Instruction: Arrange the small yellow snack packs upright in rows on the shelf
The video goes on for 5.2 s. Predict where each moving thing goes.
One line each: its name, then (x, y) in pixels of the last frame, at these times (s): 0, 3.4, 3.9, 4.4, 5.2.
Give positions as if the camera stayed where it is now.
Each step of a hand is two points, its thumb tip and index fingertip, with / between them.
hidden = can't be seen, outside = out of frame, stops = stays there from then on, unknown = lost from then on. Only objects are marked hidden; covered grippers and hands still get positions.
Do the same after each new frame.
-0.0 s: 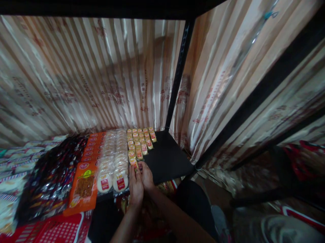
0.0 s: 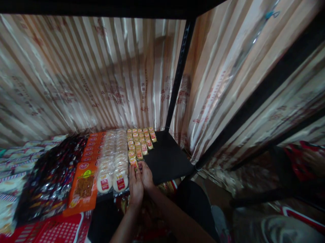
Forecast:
small yellow snack pack: hidden hidden hidden (133, 204) (142, 174)

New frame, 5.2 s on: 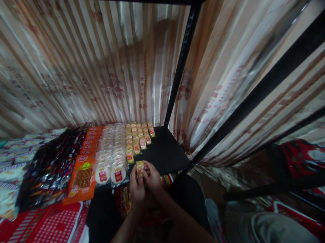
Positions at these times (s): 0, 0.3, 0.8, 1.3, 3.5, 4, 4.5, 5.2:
small yellow snack pack: (140, 167) (140, 153) (137, 150) stops
small yellow snack pack: hidden hidden hidden hidden hidden (143, 192) (147, 180) (140, 156)
left hand: (138, 174)/(135, 166) (140, 166)/(139, 159) (139, 161)/(140, 156) (141, 159)/(141, 155) unknown
right hand: (143, 170)/(142, 162) (142, 156)/(142, 151) (140, 154)/(140, 147) (141, 154)/(139, 146) (144, 201)/(138, 197) (148, 191)/(147, 181) (150, 182)/(151, 173) (143, 160)/(142, 154)

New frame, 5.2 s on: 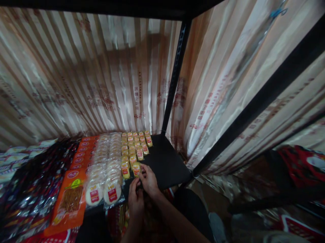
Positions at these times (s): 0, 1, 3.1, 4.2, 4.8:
small yellow snack pack: hidden hidden (144, 212) (147, 169) (140, 158)
right hand: (140, 174)/(139, 167) (140, 175)/(139, 165) (151, 223)/(146, 213) (151, 179)/(149, 177) (144, 162)/(143, 159)

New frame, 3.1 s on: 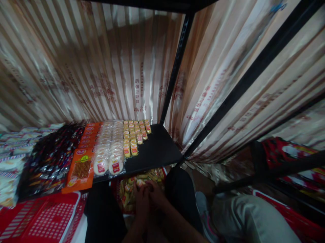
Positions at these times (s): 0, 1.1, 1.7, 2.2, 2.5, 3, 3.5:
small yellow snack pack: (142, 184) (146, 150) (140, 141) stops
right hand: (147, 190)/(144, 184) (149, 157)/(147, 156) (144, 144)/(143, 143) (144, 143)/(142, 141) (143, 141)/(143, 138) (143, 144)/(142, 139) (145, 147)/(144, 142)

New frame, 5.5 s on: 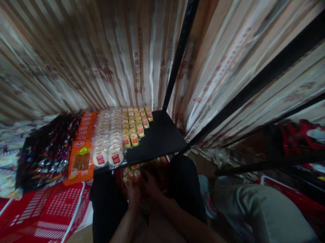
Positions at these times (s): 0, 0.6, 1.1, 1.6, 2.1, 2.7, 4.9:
small yellow snack pack: (138, 175) (147, 158) (153, 137) (148, 126) stops
right hand: (142, 178)/(140, 171) (152, 163)/(150, 155) (156, 138)/(156, 131) (151, 129)/(152, 122) (150, 129)/(148, 123) (151, 131)/(150, 123) unknown

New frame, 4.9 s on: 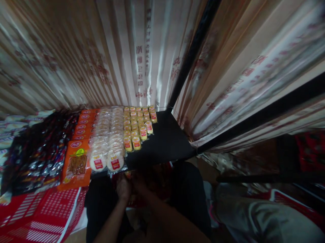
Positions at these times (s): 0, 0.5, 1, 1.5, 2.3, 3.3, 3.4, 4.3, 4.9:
small yellow snack pack: (127, 175) (136, 180) (150, 162) (147, 138) stops
left hand: (125, 180)/(126, 177) (131, 186)/(131, 182) (146, 170)/(146, 162) (152, 151)/(148, 144) (150, 152)/(148, 145) unknown

